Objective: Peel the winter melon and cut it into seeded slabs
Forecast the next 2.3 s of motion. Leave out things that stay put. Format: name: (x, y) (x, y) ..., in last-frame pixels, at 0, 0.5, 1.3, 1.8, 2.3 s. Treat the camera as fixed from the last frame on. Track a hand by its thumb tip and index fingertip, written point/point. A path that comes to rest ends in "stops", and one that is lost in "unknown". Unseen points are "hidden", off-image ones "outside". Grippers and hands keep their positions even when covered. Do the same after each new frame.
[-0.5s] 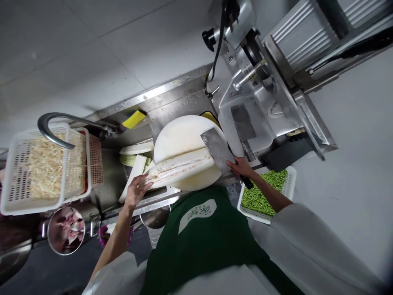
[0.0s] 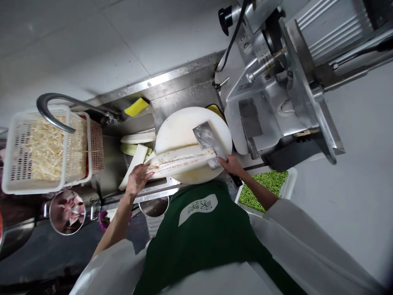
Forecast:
steel cleaver with black handle: (212, 148) (216, 161) (213, 166) (218, 169) (202, 169)
long seeded winter melon slab: (183, 161) (193, 161) (203, 161) (205, 161) (206, 159)
left hand: (154, 172)/(151, 167) (165, 173)/(162, 168) (174, 175)/(172, 172) (175, 173)/(175, 169) (174, 172)/(175, 169)
right hand: (220, 161)/(228, 166) (220, 169)/(228, 173) (215, 171)/(224, 175) (220, 175)/(229, 179) (208, 174)/(216, 179)

